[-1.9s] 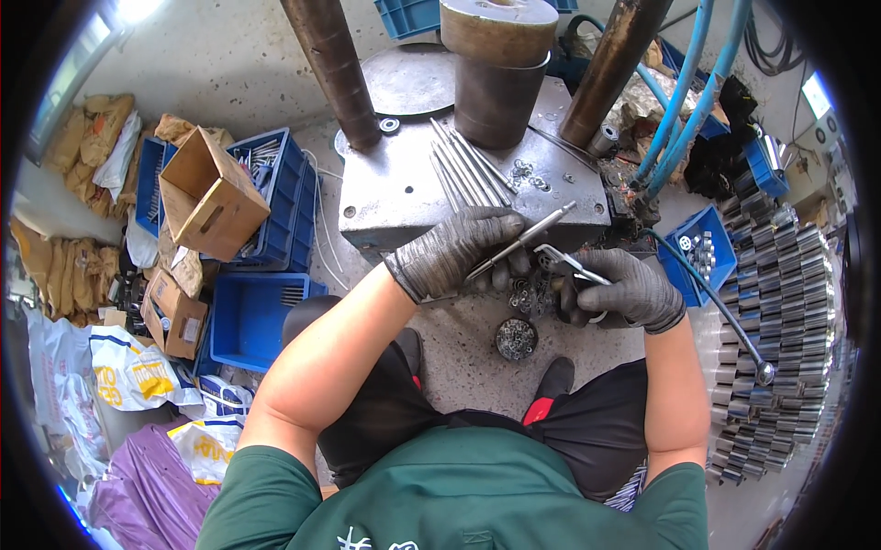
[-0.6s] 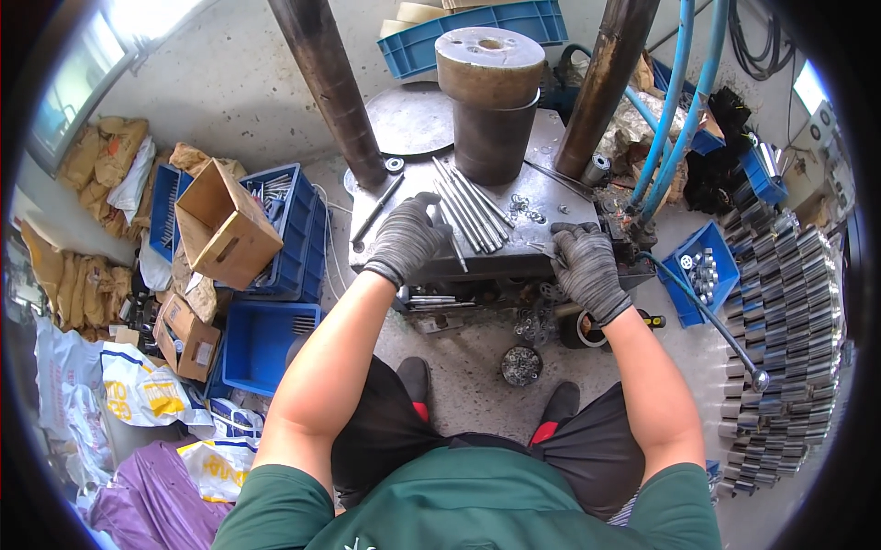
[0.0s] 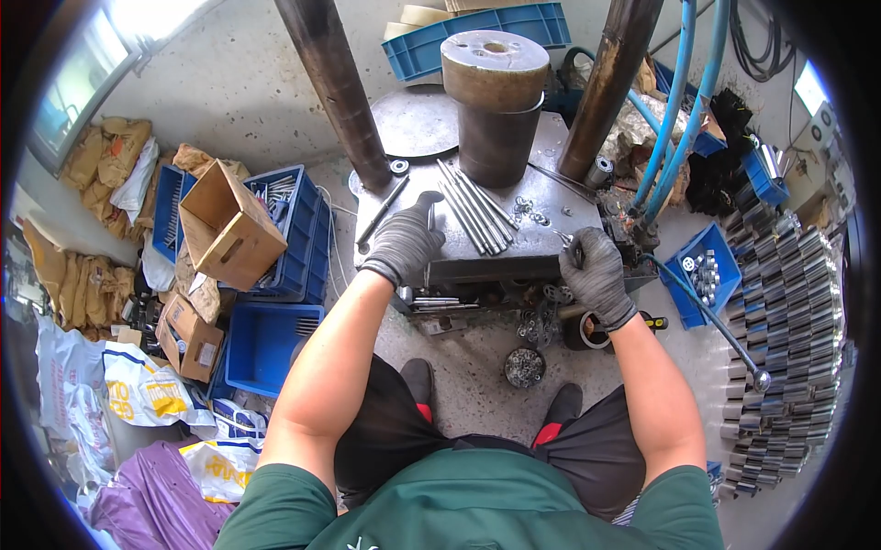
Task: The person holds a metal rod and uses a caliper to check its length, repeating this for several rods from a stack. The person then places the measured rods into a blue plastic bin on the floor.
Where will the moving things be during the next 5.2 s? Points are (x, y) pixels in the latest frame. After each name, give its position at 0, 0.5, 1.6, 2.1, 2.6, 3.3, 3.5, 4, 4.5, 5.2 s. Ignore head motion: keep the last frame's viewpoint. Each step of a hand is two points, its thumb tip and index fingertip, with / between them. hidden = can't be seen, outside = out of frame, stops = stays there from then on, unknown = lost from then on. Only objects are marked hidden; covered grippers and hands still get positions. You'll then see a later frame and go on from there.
metal snap-ring pliers: (573, 247) (606, 255) (580, 264) (557, 273) (557, 274) (593, 258) (585, 269) (576, 277) (557, 297) (559, 263)
steel rod: (432, 227) (419, 193) (520, 244) (478, 240) (482, 241) (511, 247) (515, 257) (521, 259) (530, 263) (486, 207)
left hand: (436, 227)/(431, 203) (432, 197)/(422, 182) (554, 279)/(549, 270) (506, 232)/(507, 241) (512, 238)/(508, 246) (508, 253)/(511, 236) (508, 264)/(515, 240) (519, 279)/(534, 248) (517, 266)/(535, 256) (492, 232)/(498, 201)
right hand: (567, 255)/(572, 250) (573, 267)/(581, 260) (565, 278)/(556, 274) (572, 294)/(560, 251) (571, 286)/(556, 252) (591, 278)/(584, 245) (588, 292)/(578, 258) (575, 306)/(562, 270) (558, 323)/(542, 289) (561, 275)/(560, 256)

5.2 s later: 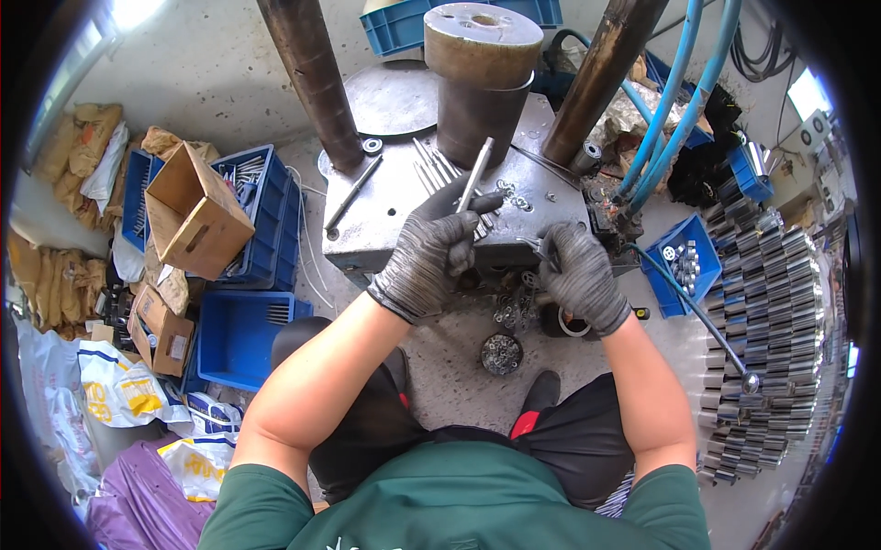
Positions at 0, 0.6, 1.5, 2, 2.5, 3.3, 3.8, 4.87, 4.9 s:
metal snap-ring pliers: (542, 252) (552, 205) (566, 201) (593, 185) (569, 199) (582, 194) (581, 220) (568, 212) (566, 209)
steel rod: (468, 192) (454, 204) (457, 208) (455, 205) (459, 206) (518, 188) (541, 208) (507, 183) (506, 183)
left hand: (473, 219)/(479, 185) (458, 203)/(476, 194) (466, 208)/(479, 197) (466, 209)/(478, 195) (473, 209)/(480, 198) (534, 216)/(526, 195) (543, 225)/(536, 211) (529, 207)/(527, 200) (528, 206)/(525, 199)
right hand: (544, 264)/(543, 244) (545, 214)/(555, 201) (560, 210)/(566, 200) (571, 202)/(577, 192) (563, 208)/(572, 198) (555, 204)/(561, 196) (557, 218)/(561, 209) (547, 221)/(547, 216) (546, 219)/(550, 211)

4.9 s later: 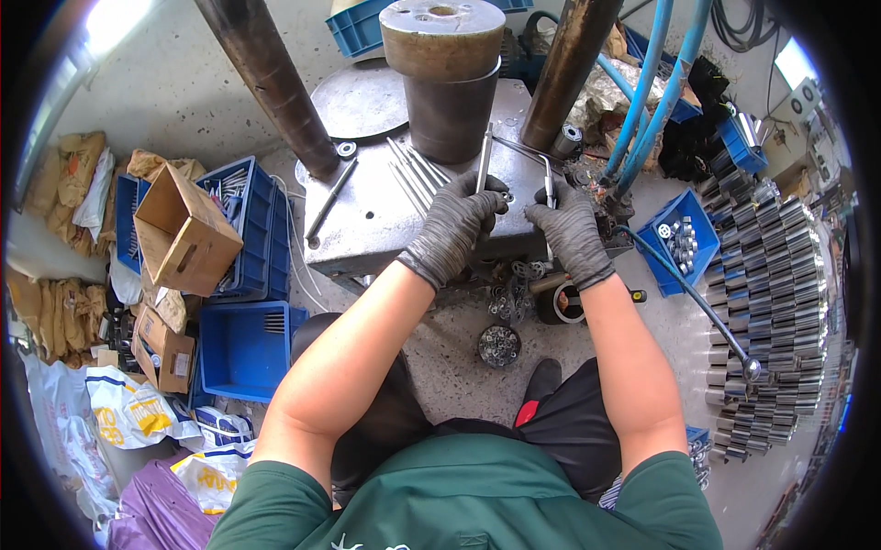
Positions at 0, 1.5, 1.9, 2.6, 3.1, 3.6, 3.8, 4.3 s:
metal snap-ring pliers: (549, 197) (515, 239) (561, 222) (537, 270) (535, 271) (541, 260) (566, 226) (569, 195)
steel rod: (330, 199) (330, 199) (330, 199) (330, 199) (330, 199) (330, 199) (330, 199) (331, 181)
steel rod: (482, 176) (437, 193) (470, 192) (497, 249) (487, 251) (458, 217) (381, 184) (340, 179)
left hand: (506, 197)/(503, 191) (465, 204)/(462, 204) (465, 204)/(470, 189) (479, 251)/(493, 231) (481, 246)/(488, 247) (460, 230)/(463, 224) (388, 205)/(387, 188) (341, 199)/(343, 186)
right hand: (529, 208)/(533, 199) (542, 257)/(516, 210) (554, 242)/(552, 197) (546, 299)/(523, 250) (543, 295)/(518, 247) (542, 300)/(520, 258) (553, 262)/(546, 233) (559, 221)/(557, 198)

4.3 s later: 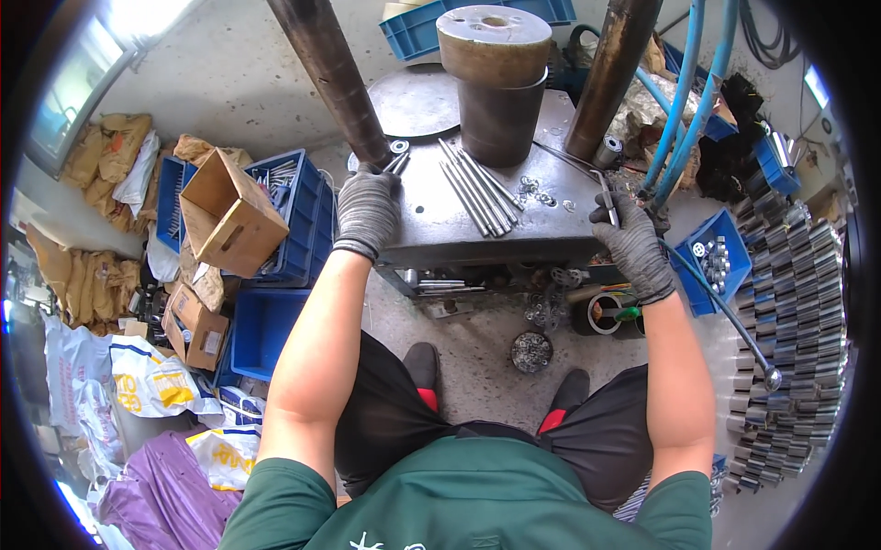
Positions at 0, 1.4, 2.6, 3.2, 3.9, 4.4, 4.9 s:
metal snap-ring pliers: (608, 203) (617, 171) (592, 203) (573, 225) (546, 241) (565, 245) (592, 238)
steel rod: (392, 173) (380, 189) stops
steel rod: (464, 199) (429, 203) (507, 195) (513, 210) (471, 206) (489, 196) (511, 218)
left hand: (391, 194)/(394, 182) (430, 199)/(420, 168) (525, 222)/(523, 207) (539, 227)/(537, 226) (495, 204)/(496, 214) (508, 214)/(507, 216) (500, 226)/(509, 205)
right hand: (598, 227)/(597, 206) (595, 192)/(602, 188) (563, 210)/(564, 189) (550, 225)/(557, 211) (568, 267)/(554, 219) (577, 260)/(562, 219) (593, 256)/(584, 220)

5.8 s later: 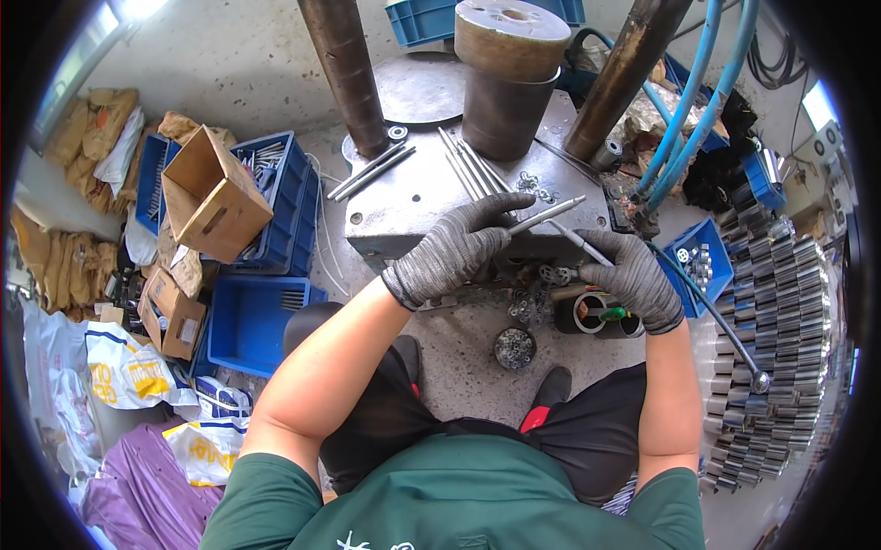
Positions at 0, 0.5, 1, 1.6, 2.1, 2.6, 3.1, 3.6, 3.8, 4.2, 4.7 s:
metal snap-ring pliers: (588, 247) (558, 267) (545, 263) (570, 235) (565, 224) (559, 212) (550, 216) (564, 208) (568, 209) (546, 235) (553, 245)
steel rod: (530, 223) (533, 235) (527, 219) (482, 179) (457, 207) (520, 205) hidden hidden hidden hidden hidden
left hand: (514, 239)/(529, 211) (511, 242)/(534, 225) (506, 223)/(532, 209) (483, 213)/(489, 171) (471, 194)/(473, 175) (533, 235)/(530, 233) (489, 200)/(490, 206) (452, 184)/(462, 190) (457, 189)/(465, 194) (478, 200)/(474, 210) (503, 212)/(504, 221)
right hand: (585, 278)/(569, 242) (564, 298)/(544, 262) (543, 290)/(534, 248) (574, 243)/(574, 217) (559, 240)/(563, 232) (532, 232)/(541, 199) (537, 259)/(556, 204) (544, 270)/(547, 217) (547, 271)/(553, 218) (561, 279)/(560, 225) (574, 280)/(569, 231)

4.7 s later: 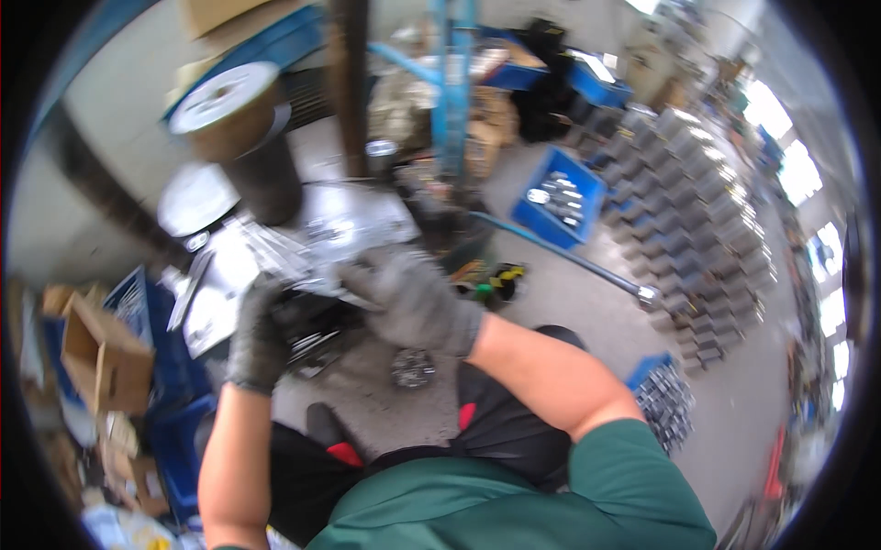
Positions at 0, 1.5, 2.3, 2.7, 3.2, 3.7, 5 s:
metal snap-ring pliers: (335, 287) (385, 257) (382, 299) (374, 302) (388, 253) (394, 242) (384, 241)
steel rod: hidden (296, 276) (313, 306) (305, 313) (223, 285) (203, 280) (204, 288)
left hand: (281, 281)/(291, 285) (297, 290)/(302, 262) (311, 299)/(331, 292) (303, 303)/(334, 293) (239, 285)/(232, 277) (210, 285)/(207, 272) (264, 304)/(263, 274)
right hand: (376, 305)/(341, 267) (391, 281)/(375, 243) (394, 314)/(365, 286) (388, 320)/(353, 284) (389, 284)/(377, 255) (398, 251)/(385, 229) (389, 250)/(384, 241)

